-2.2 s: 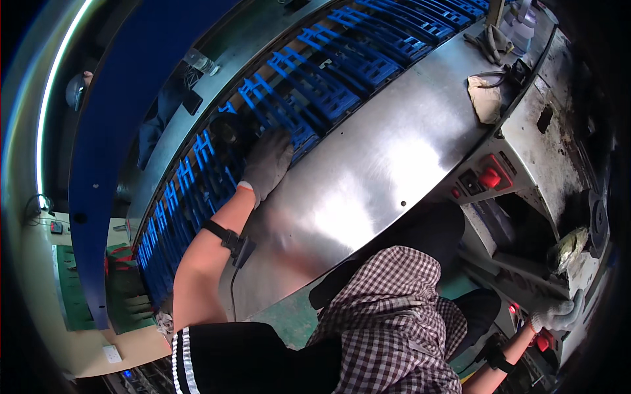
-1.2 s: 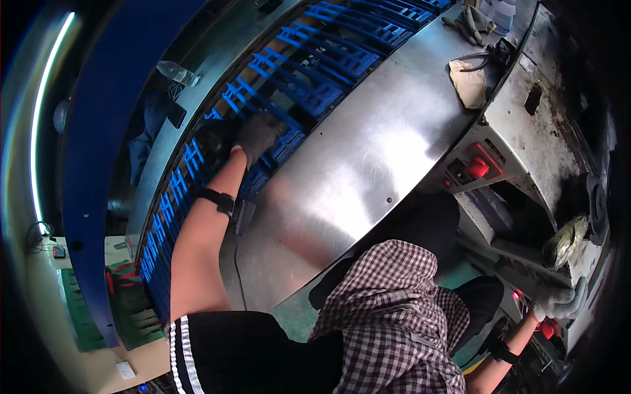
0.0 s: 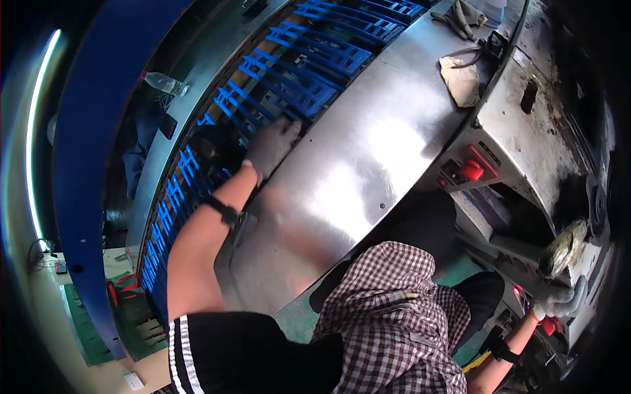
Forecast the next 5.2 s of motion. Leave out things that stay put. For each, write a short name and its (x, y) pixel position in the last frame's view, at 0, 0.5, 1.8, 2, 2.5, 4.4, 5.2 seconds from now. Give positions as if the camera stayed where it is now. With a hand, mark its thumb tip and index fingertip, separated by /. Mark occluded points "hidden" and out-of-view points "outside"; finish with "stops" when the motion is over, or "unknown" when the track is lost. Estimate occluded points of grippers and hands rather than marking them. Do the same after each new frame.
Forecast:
left hand: (290, 122)/(284, 127) (297, 124)/(289, 135) (320, 76)/(318, 63) (329, 75)/(323, 65) (367, 50)/(367, 35) (327, 73)/(317, 59) (290, 118)/(288, 98)

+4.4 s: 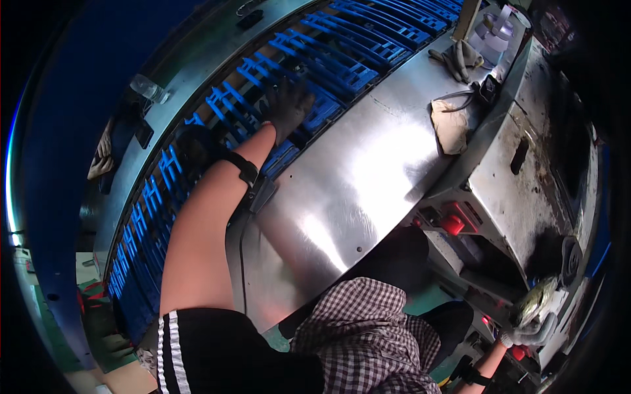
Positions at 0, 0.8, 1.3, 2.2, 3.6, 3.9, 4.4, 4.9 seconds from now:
left hand: (312, 102)/(304, 85) (270, 145)/(270, 123) (287, 133)/(276, 107) (420, 113)/(418, 100) (290, 115)/(295, 108) (289, 116)/(298, 108) (287, 116)/(297, 101) (240, 188)/(245, 171)
right hand: (539, 327)/(553, 315) (539, 321)/(553, 308) (540, 320)/(553, 308) (527, 300)/(531, 295) (538, 321)/(552, 309) stops

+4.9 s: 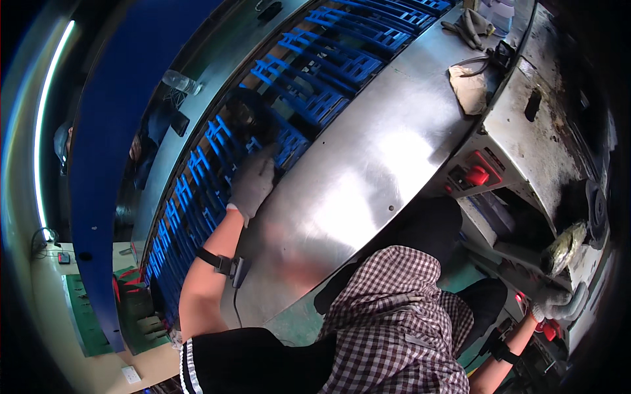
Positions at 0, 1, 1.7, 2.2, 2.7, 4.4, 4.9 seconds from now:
black leather shoe: (250, 113) (250, 113) (250, 113) (250, 113) (250, 113) (311, 104) hidden
left hand: (276, 161)/(280, 145) (281, 154)/(276, 158) (286, 118)/(270, 112) (293, 144)/(288, 130) (267, 105)/(260, 99) (258, 120)/(305, 92) unknown
right hand: (572, 295)/(585, 284) (573, 294)/(586, 282) (571, 294)/(584, 284) (573, 292)/(586, 278) (573, 294)/(587, 285) (561, 311)/(578, 299) unknown

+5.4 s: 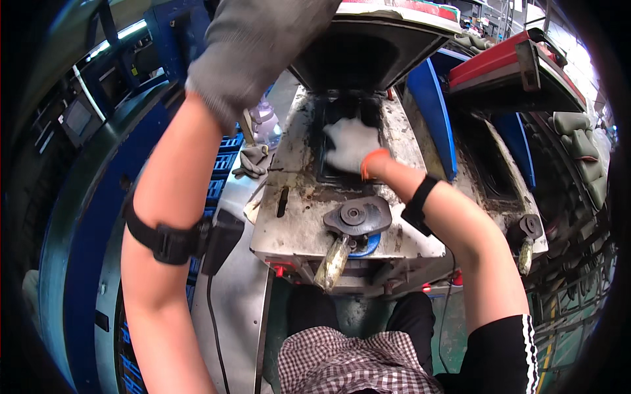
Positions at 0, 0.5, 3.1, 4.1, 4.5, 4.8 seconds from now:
red press lid: (365, 41) (353, 45) (336, 133) stops
left hand: outside outside (341, 205)/(336, 171) (179, 302)/(177, 303) (149, 282)/(146, 287) (160, 267)/(155, 269)
right hand: (337, 146)/(334, 129) (338, 157)/(334, 125) (440, 242)/(448, 223) (471, 225)/(482, 215) unknown

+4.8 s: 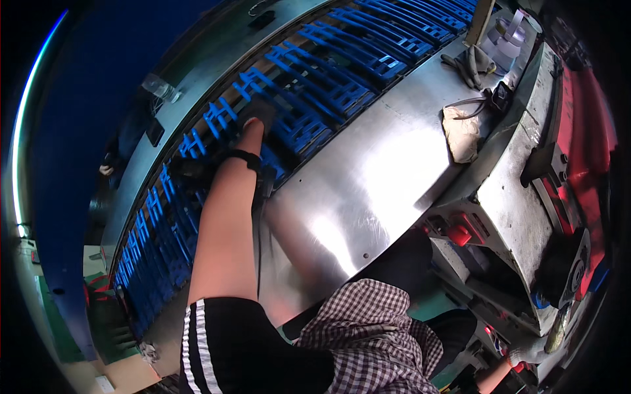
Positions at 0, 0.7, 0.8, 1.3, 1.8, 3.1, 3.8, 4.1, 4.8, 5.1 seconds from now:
left hand: (269, 98)/(261, 98) (309, 124)/(305, 112) (304, 116)/(296, 105) (291, 95)/(284, 93) (277, 77)/(268, 79) (312, 96)/(308, 98) (327, 56)/(321, 58) (342, 73)/(337, 67) (341, 67)/(339, 62) (333, 73)/(329, 65)

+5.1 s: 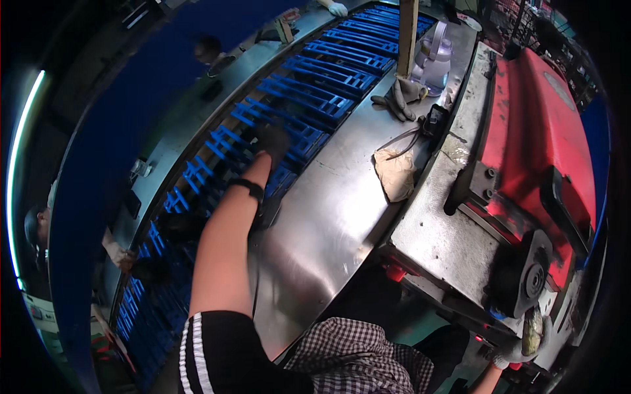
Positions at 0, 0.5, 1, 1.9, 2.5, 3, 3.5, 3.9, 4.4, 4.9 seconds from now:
black leather shoe: (183, 227) (183, 227) (183, 227) (183, 227) (183, 227) (183, 227) (192, 196) (219, 197) (344, 271) hidden
left hand: (300, 135)/(297, 127) (239, 214)/(273, 203) (289, 299)/(291, 276) (268, 336)/(305, 309) (213, 333)/(209, 326) (195, 333)/(184, 327) (169, 165)/(167, 174) (203, 195)/(216, 187) (268, 288)/(325, 228) unknown
right hand: (532, 337)/(547, 329) (471, 351)/(476, 345) (307, 283)/(299, 272) (331, 280)/(314, 288) (261, 331)/(255, 308) (364, 317)/(358, 301) (435, 337)/(429, 326) (439, 338)/(434, 325) (343, 360)/(384, 315) unknown

